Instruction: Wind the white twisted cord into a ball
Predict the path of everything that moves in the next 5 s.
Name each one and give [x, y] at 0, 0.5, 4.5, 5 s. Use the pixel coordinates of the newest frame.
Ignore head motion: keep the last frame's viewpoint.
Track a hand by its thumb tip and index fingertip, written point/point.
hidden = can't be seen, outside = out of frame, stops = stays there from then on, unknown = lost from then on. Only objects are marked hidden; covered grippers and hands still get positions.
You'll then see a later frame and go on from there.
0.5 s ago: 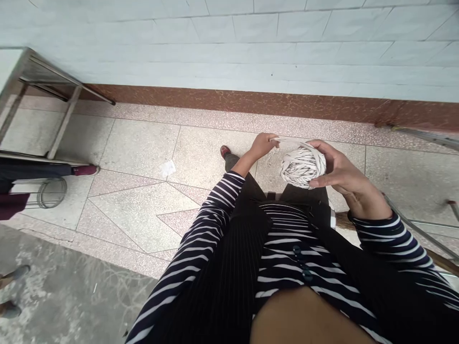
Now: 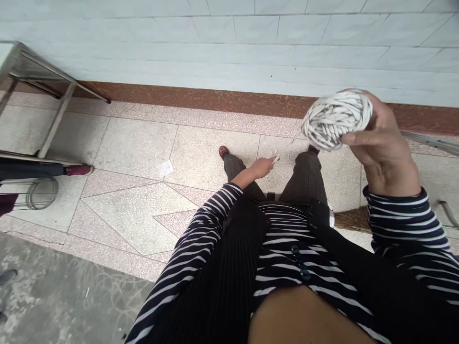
ball of white twisted cord: [336, 119] [293, 159] hidden hidden
left hand: [272, 165]/[278, 161] [282, 155]/[274, 165] unknown
right hand: [328, 142]/[338, 98] [286, 157]/[286, 147] unknown

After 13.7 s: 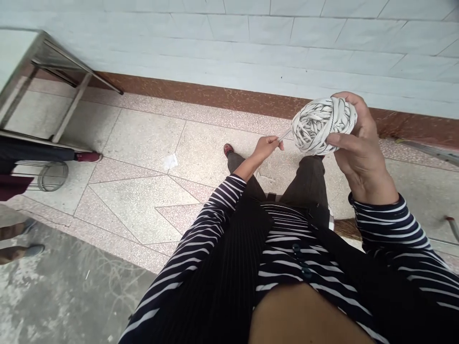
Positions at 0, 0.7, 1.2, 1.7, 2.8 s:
ball of white twisted cord: [323, 125] [304, 138] [281, 174] [283, 181] [325, 137]
left hand: [279, 143]/[281, 150] [276, 167]/[279, 173] [273, 156]/[270, 163] [276, 164]/[272, 168] [296, 128]/[296, 136]
right hand: [322, 139]/[335, 100] [295, 149]/[304, 127] [284, 177]/[275, 160] [292, 184]/[280, 167] [337, 143]/[334, 106]

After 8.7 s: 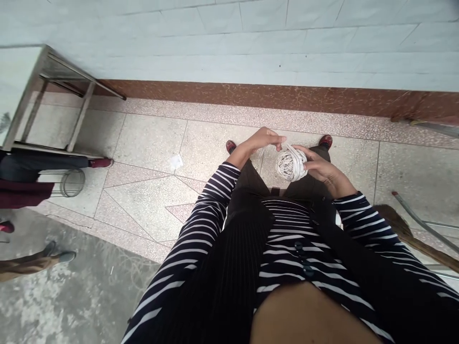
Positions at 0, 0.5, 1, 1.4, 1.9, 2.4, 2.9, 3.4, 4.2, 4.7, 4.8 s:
ball of white twisted cord: [291, 163] [287, 172] [296, 171] [310, 151] [292, 163] [296, 172] [293, 181] [286, 181] [283, 148] [282, 156] [282, 152]
left hand: [290, 139]/[279, 148] [285, 162]/[290, 156] [283, 178]/[279, 184] [292, 187]/[285, 195] [295, 164]/[292, 174] [286, 144]/[283, 143] [260, 133]/[257, 122] [288, 163]/[290, 164] [283, 158]/[280, 171] [281, 172]/[279, 179] [281, 165]/[277, 173]
right hand: [298, 168]/[289, 148] [294, 176]/[286, 158] [304, 173]/[298, 155] [303, 155]/[314, 136] [284, 172]/[284, 160] [296, 173]/[286, 163] [294, 177]/[284, 170] [291, 183]/[281, 167] [281, 153]/[287, 138] [283, 145]/[280, 149] [283, 143]/[280, 147]

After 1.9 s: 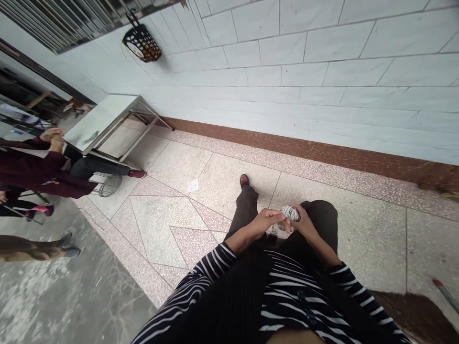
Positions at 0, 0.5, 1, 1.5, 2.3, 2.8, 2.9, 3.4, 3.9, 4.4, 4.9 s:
ball of white twisted cord: [290, 214] [293, 224] [287, 234] [280, 231] [279, 199] [289, 202] [290, 198] [287, 174] stops
left hand: [290, 216]/[289, 226] [285, 194]/[285, 192] [264, 179]/[264, 170] [289, 212]/[292, 213] [277, 208]/[275, 220] [282, 219]/[281, 226] [284, 212]/[281, 219] [291, 202]/[287, 211] [289, 201]/[294, 203] [295, 210]/[303, 212] [289, 212]/[290, 219]
right hand: [286, 220]/[289, 207] [297, 225]/[289, 212] [291, 229]/[284, 219] [284, 236]/[280, 215] [282, 201]/[291, 188] [292, 191]/[289, 194] [293, 189]/[290, 193] [291, 184]/[290, 187] [292, 201]/[290, 205] [283, 214]/[289, 213] [285, 221]/[288, 221]

